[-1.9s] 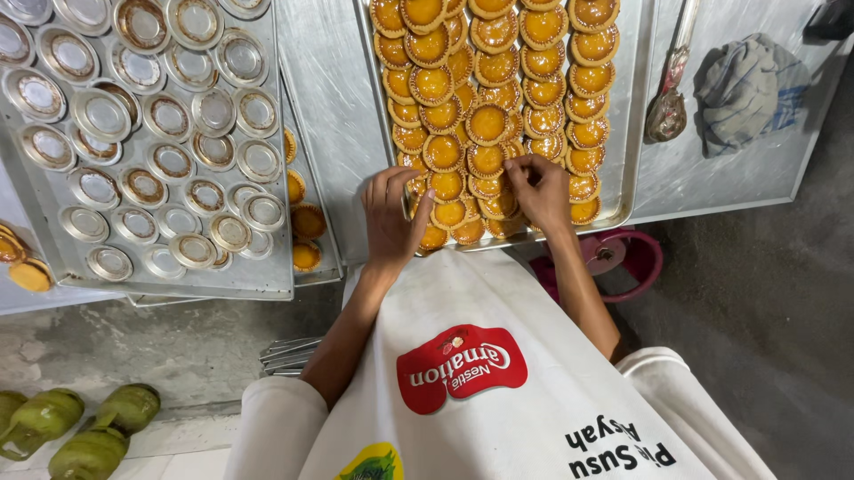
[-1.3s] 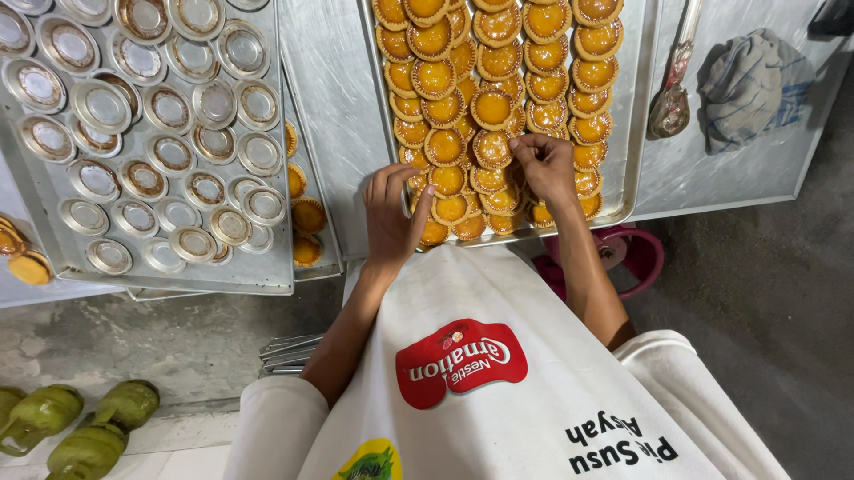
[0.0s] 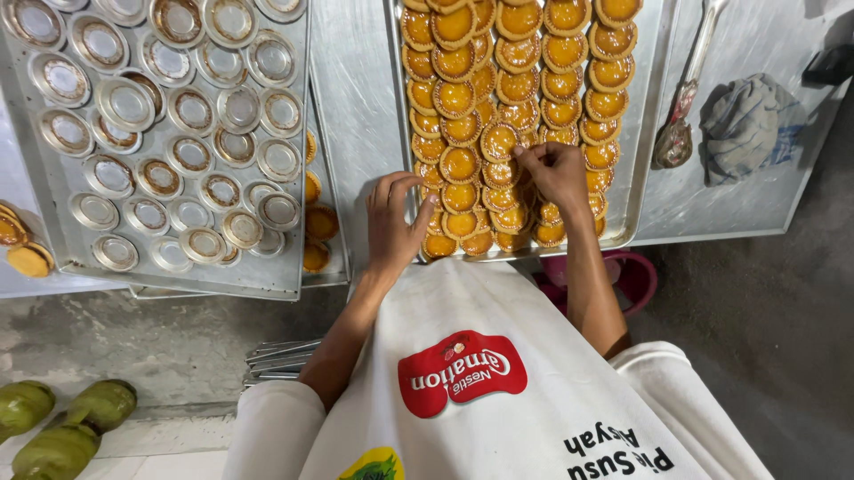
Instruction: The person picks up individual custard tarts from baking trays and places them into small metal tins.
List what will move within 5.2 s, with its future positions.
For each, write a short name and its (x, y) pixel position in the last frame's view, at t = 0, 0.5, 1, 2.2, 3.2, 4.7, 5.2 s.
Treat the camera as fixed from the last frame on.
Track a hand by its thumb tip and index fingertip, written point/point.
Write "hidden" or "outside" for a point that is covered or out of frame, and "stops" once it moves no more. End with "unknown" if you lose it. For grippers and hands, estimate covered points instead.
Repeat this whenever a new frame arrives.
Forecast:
metal baking tray of empty tins: (163, 123) (163, 123) (163, 123) (163, 123) (123, 243) (310, 418) (308, 423)
left hand: (433, 197)/(422, 182) outside outside (2, 245)/outside (242, 421)/(269, 406) unknown
right hand: (515, 150)/(523, 162) (543, 178)/(541, 189) (552, 194)/(552, 210) (306, 281)/(315, 276) (335, 300)/(352, 276) (341, 387)/(356, 373) (308, 438)/(323, 427)

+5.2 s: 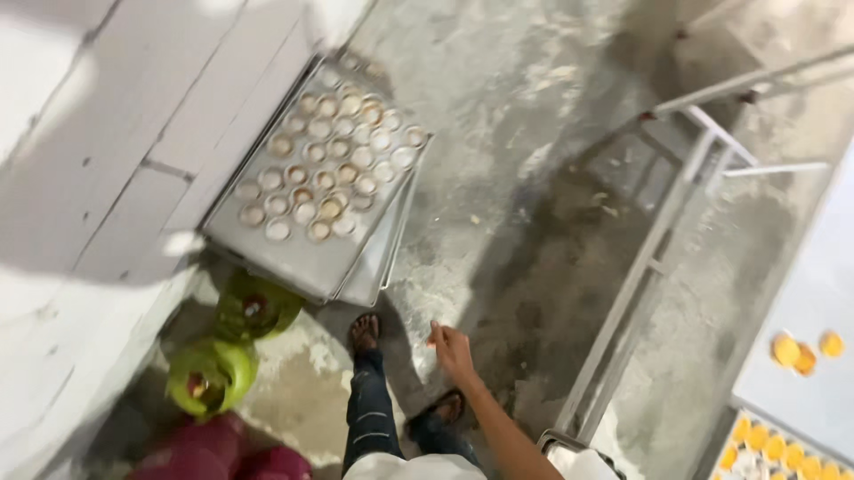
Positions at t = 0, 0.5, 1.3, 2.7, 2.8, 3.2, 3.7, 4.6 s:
right hand: (433, 330)/(426, 347) outside outside outside outside outside outside outside

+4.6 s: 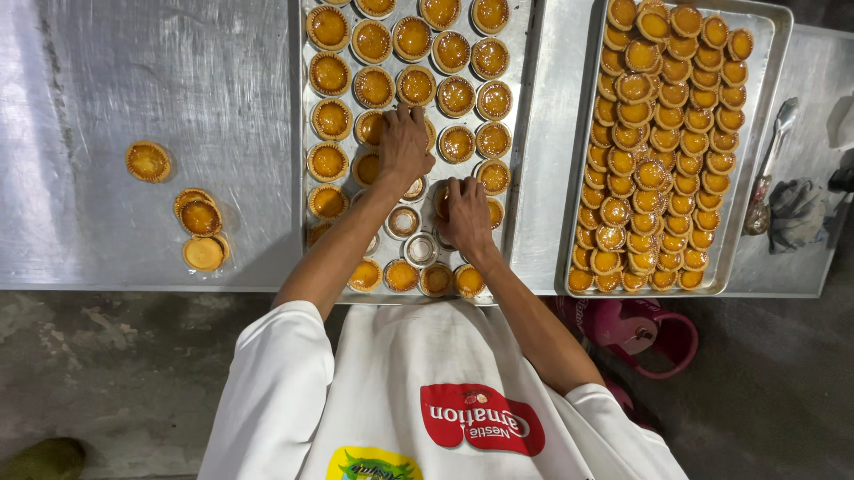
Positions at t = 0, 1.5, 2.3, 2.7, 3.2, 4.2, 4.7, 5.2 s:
stack of custard tarts: (422, 131) (405, 246) (528, 237) (561, 253) (575, 246) (639, 187) (595, 236) (701, 206)
stack of custard tarts: (447, 200) (456, 158) (720, 182) (680, 137) (695, 79) hidden hidden hidden
glazed custard tart: hidden hidden hidden hidden hidden (741, 122) (702, 39) (762, 40)
left hand: (426, 155)/(416, 115) (409, 230)/(416, 229) (521, 211)/(536, 219) (548, 232)/(567, 237) (564, 226)/(578, 230) (645, 168)/(632, 162) (578, 217)/(596, 221) (725, 194)/(699, 192)
right hand: (440, 221)/(451, 184) (440, 172)/(460, 145) (728, 166)/(706, 166) (661, 157)/(678, 124) (653, 98)/(689, 63) (720, 116)/(690, 122) (691, 44)/(697, 43) (749, 194)/(710, 195)

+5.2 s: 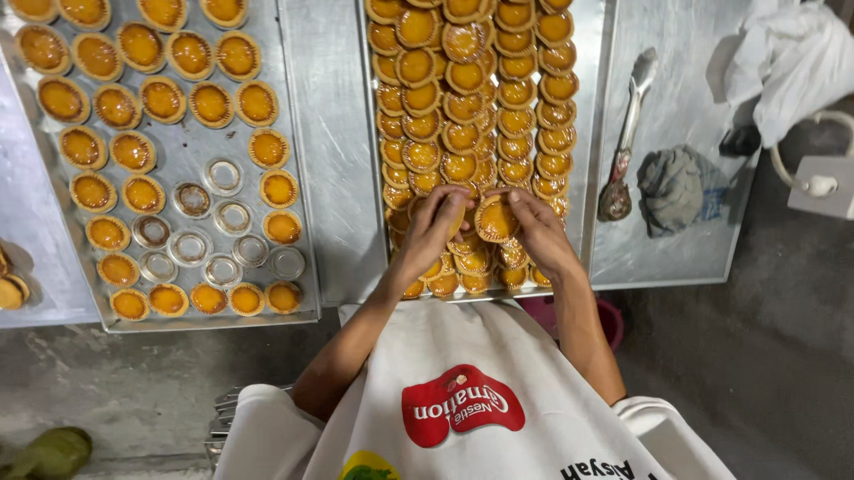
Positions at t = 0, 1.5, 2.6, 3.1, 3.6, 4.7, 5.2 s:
stack of custard tarts: hidden hidden (110, 238) (127, 201) (143, 201) (158, 164) (145, 136)
stack of custard tarts: hidden hidden (276, 231) (271, 188) (273, 193) (249, 157) (252, 107)
left hand: (463, 200)/(466, 193) (331, 269)/(333, 285) (127, 257)/(99, 231) (154, 221)/(119, 205) (165, 221)/(129, 199) (182, 173)/(130, 142) (172, 145)/(123, 118)
right hand: (511, 192)/(488, 193) (426, 257)/(435, 242) (284, 251)/(266, 224) (275, 204)/(268, 180) (276, 218)/(274, 179) (251, 179)/(249, 138) (257, 126)/(246, 88)

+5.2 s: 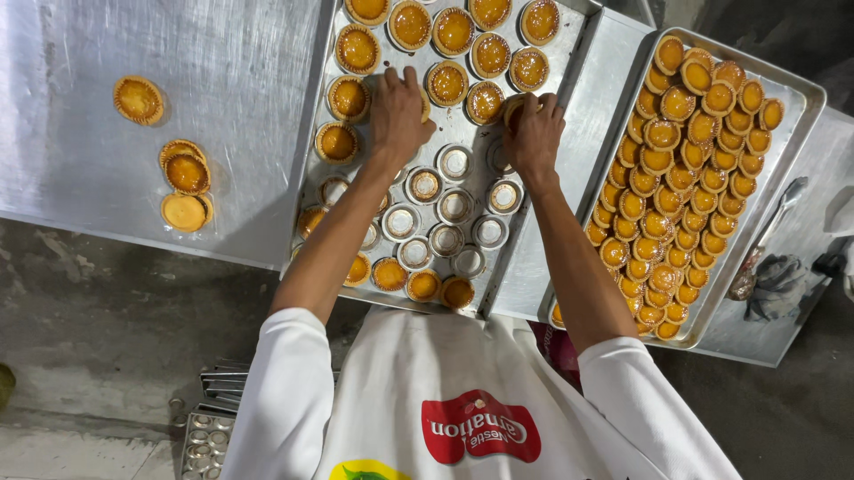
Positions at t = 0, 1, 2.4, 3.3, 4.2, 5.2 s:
stack of custard tarts: (416, 104) (386, 222) (618, 270) (716, 254) (747, 122) (786, 82)
stack of custard tarts: (518, 113) (544, 153) (715, 250) hidden hidden hidden
left hand: (433, 121)/(410, 82) (381, 204)/(395, 209) (608, 245)/(628, 256) (749, 265)/(707, 241) (777, 150)/(759, 124) (818, 104)/(788, 59)
right hand: (508, 131)/(527, 97) (553, 143)/(536, 136) (690, 266)/(714, 236) (784, 241)/(720, 242) (776, 206)/(779, 198) (744, 286)/(738, 281)

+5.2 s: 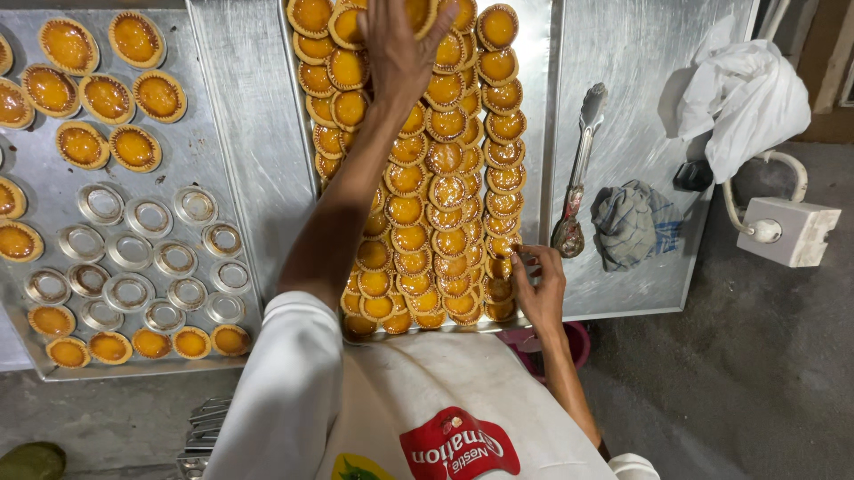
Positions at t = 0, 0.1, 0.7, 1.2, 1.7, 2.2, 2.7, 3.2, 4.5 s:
stack of custard tarts: (411, 13) (400, 65) (371, 294) (332, 326) hidden hidden hidden hidden hidden
glazed custard tart: hidden hidden (518, 284) (491, 298) hidden hidden hidden hidden hidden
stack of custard tarts: hidden hidden hidden hidden (156, 370) (173, 346) (91, 363) (105, 356) (47, 360)
stack of custard tarts: hidden hidden hidden hidden (194, 366) (184, 353) (135, 367) (133, 354) (100, 328)
left hand: (454, 28)/outside (431, 65)/(408, 35) (392, 295)/(380, 261) (342, 319)/(342, 298) (177, 384)/(143, 372) (190, 350)/(171, 339) (124, 372)/(78, 367) (133, 365)/(82, 355) (67, 359)/(31, 351)
right hand: (516, 260)/(518, 252) (520, 256)/(513, 250) (529, 275)/(525, 268) (516, 277)/(523, 266) (248, 360)/(225, 339) (206, 352)/(182, 342) (152, 361)/(135, 353) (172, 360)/(132, 337) (134, 335)/(97, 313)

